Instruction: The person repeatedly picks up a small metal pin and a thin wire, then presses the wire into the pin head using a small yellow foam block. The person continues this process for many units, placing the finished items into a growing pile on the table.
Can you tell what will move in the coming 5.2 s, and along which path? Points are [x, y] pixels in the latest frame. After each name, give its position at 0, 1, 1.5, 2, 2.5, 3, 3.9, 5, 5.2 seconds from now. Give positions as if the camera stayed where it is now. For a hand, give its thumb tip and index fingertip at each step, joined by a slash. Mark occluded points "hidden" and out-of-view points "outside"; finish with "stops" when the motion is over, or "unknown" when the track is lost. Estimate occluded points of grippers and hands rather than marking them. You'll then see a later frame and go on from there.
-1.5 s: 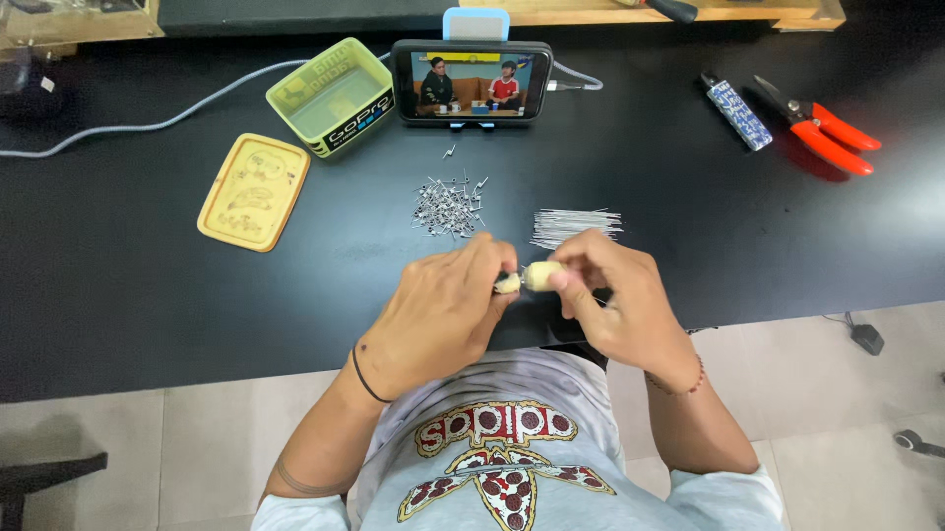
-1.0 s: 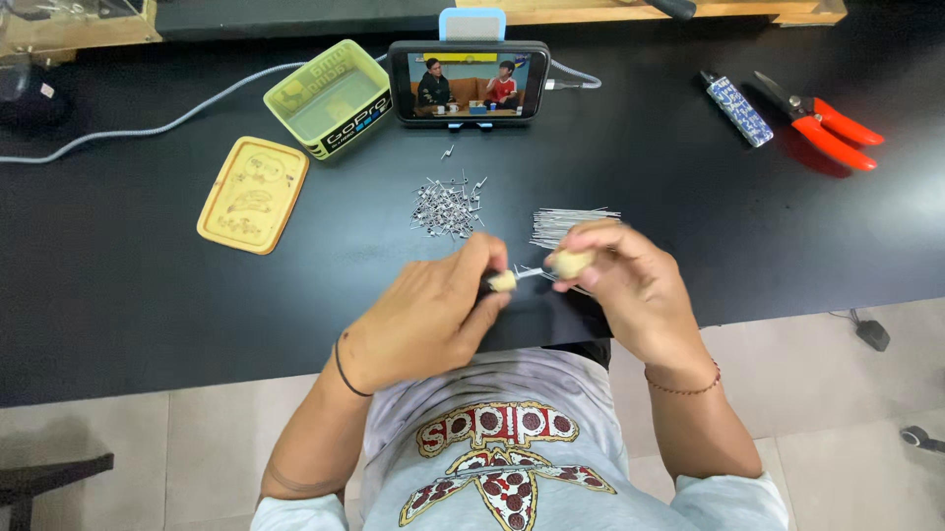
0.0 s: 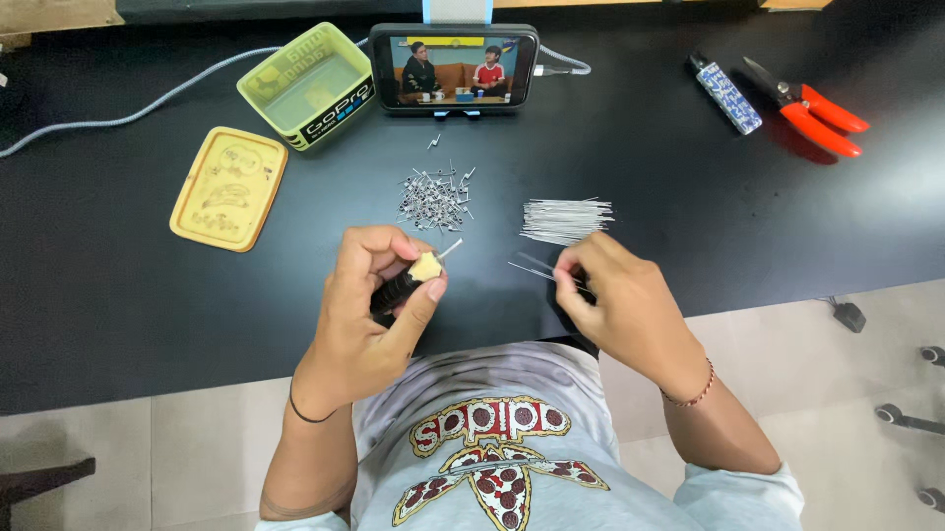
black-handled winding tool with yellow tip: [422, 268] [503, 353] [485, 300] [498, 296] [514, 306] [507, 297] [503, 283] [444, 246] [467, 295]
rounded pale yellow block tool: hidden hidden [571, 306] [544, 288] [549, 298] [543, 290] [539, 273] [609, 295] [623, 299]
thin silver wire: [543, 274] [522, 350] [519, 304] [520, 290] [526, 272] [518, 267] [518, 271] hidden hidden
left hand: [436, 283]/[410, 259] [508, 357]/[517, 344] [499, 307]/[512, 287] [512, 308]/[521, 288] [515, 321]/[517, 288] [510, 304]/[520, 282] [508, 285]/[508, 271] [451, 263]/[441, 234] [482, 308]/[476, 273]
right hand: [562, 276]/[563, 278] [560, 319]/[534, 333] [556, 325]/[529, 299] [550, 302]/[556, 272] [555, 283]/[577, 307] [555, 265]/[563, 294] [545, 260]/[551, 281] [567, 273]/[563, 273] [573, 285]/[557, 259]

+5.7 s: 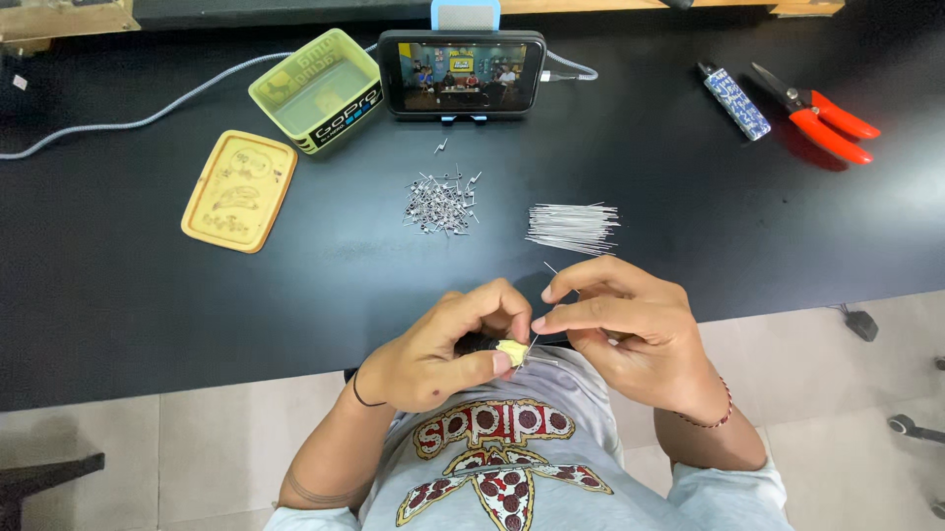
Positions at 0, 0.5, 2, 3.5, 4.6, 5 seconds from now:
black-handled winding tool with yellow tip: [509, 351] [504, 328] [524, 302] [513, 282] [423, 228] [499, 347]
rounded pale yellow block tool: hidden hidden [559, 293] [548, 272] hidden hidden
thin silver wire: [532, 345] [524, 331] [536, 269] [525, 269] hidden hidden
thin silver wire: [551, 268] [551, 268] [551, 268] hidden [526, 339] [538, 321]
left hand: [515, 359]/[523, 340] [508, 337]/[523, 319] [522, 314]/[531, 283] [516, 280]/[509, 279] [460, 250]/[414, 218] [503, 358]/[518, 336]
right hand: [567, 309]/[544, 327] [566, 305]/[537, 317] [567, 264]/[588, 312] [557, 244]/[565, 297] [546, 344]/[555, 350] [564, 310]/[545, 310]

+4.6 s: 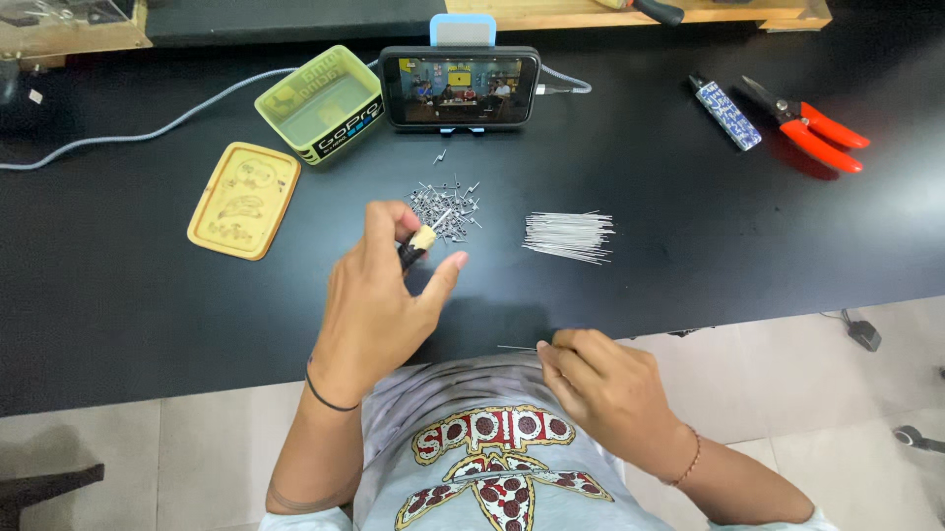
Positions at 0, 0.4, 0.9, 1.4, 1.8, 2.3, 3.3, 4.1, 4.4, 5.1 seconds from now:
black-handled winding tool with yellow tip: [421, 239] [495, 355] [499, 360] [479, 312] [487, 310] [500, 312] [500, 297] [498, 292] [482, 286] [444, 271]
rounded pale yellow block tool: hidden hidden hidden hidden [549, 294] [541, 304] [539, 289] [539, 279] [623, 270] [629, 271]
thin silver wire: [523, 348] [532, 329] [517, 352] [514, 316] [515, 310] [514, 335] [515, 293] [515, 286] hidden hidden
left hand: [457, 260]/[412, 230] [499, 366]/[514, 344] [502, 370]/[512, 354] [492, 318]/[503, 299] [502, 324]/[508, 299] [509, 327]/[514, 292] [503, 307]/[512, 281] [498, 307]/[500, 277] [409, 251]/[419, 221] [475, 282]/[443, 251]
right hand: [543, 352]/[552, 358] [558, 319]/[539, 319] [539, 327]/[525, 345] [540, 338]/[515, 320] [554, 316]/[558, 278] [543, 310]/[552, 299] [547, 282]/[547, 278] [541, 286]/[539, 261] [583, 258]/[572, 247] [595, 255]/[591, 254]

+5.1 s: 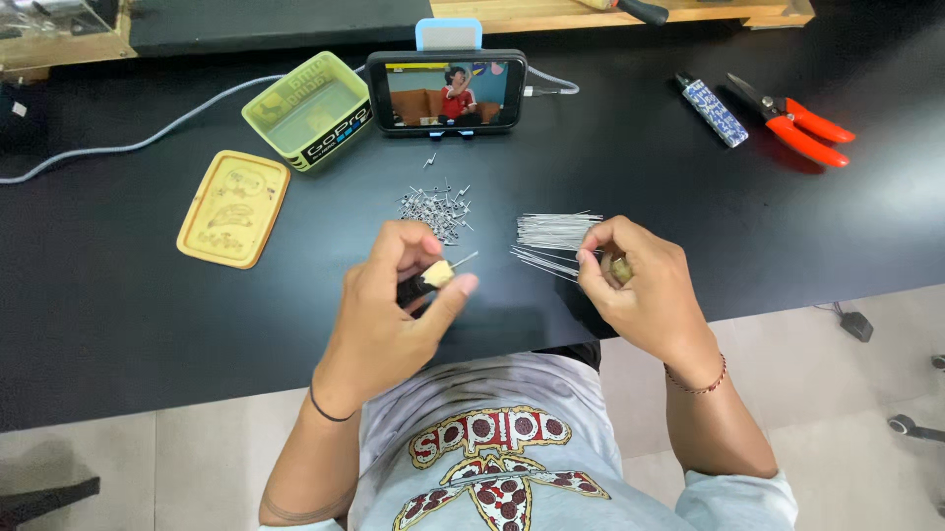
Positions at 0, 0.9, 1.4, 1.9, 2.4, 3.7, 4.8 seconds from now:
black-handled winding tool with yellow tip: [436, 274] [498, 367] [480, 317] [482, 305] [493, 304] [508, 300] [393, 238]
rounded pale yellow block tool: [620, 270] [601, 312] [588, 343] [551, 290] [530, 297] [540, 290] hidden
thin silver wire: [558, 260] [518, 362] [507, 316] [509, 305] [522, 330] hidden hidden
left hand: [467, 285]/[434, 255] [501, 377]/[513, 360] [495, 325]/[504, 305] [496, 318]/[501, 295] [506, 318]/[511, 296] [502, 307]/[530, 282] [434, 275]/[380, 226]
right hand: [586, 255]/[582, 254] [546, 316]/[527, 348] [533, 338]/[507, 337] [547, 311]/[558, 279] [533, 310]/[534, 284] [553, 249]/[559, 303] [562, 283]/[564, 269]

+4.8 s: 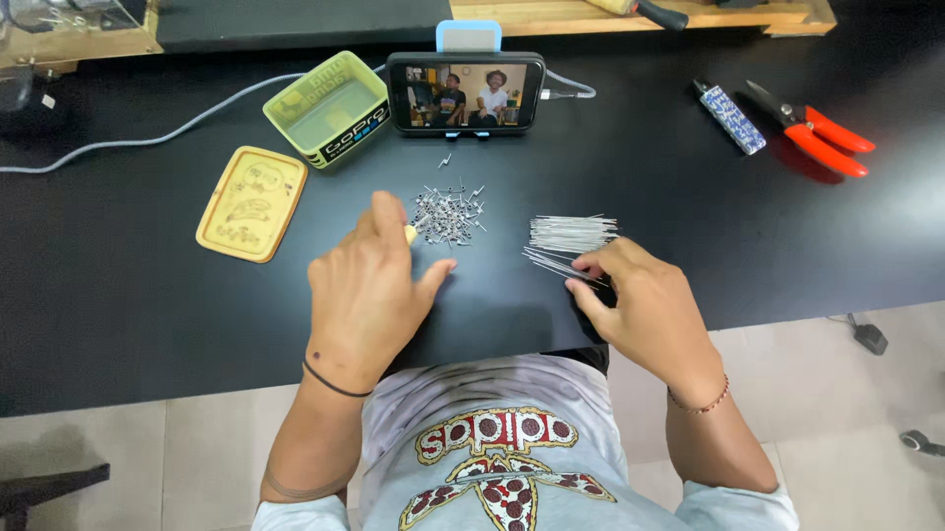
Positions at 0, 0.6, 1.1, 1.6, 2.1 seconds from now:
black-handled winding tool with yellow tip: [409, 235] [454, 282] [509, 360] [510, 360] [493, 310]
thin silver wire: [558, 264] [556, 272] [534, 353] [530, 356] [527, 314]
left hand: [448, 273]/[397, 222] [461, 298]/[449, 271] [517, 370]/[521, 351] [515, 368]/[523, 353] [505, 316]/[519, 300]
right hand: [576, 285]/[578, 271] [576, 278]/[576, 278] [566, 312]/[541, 333] [563, 313]/[542, 340] [560, 334]/[529, 312]

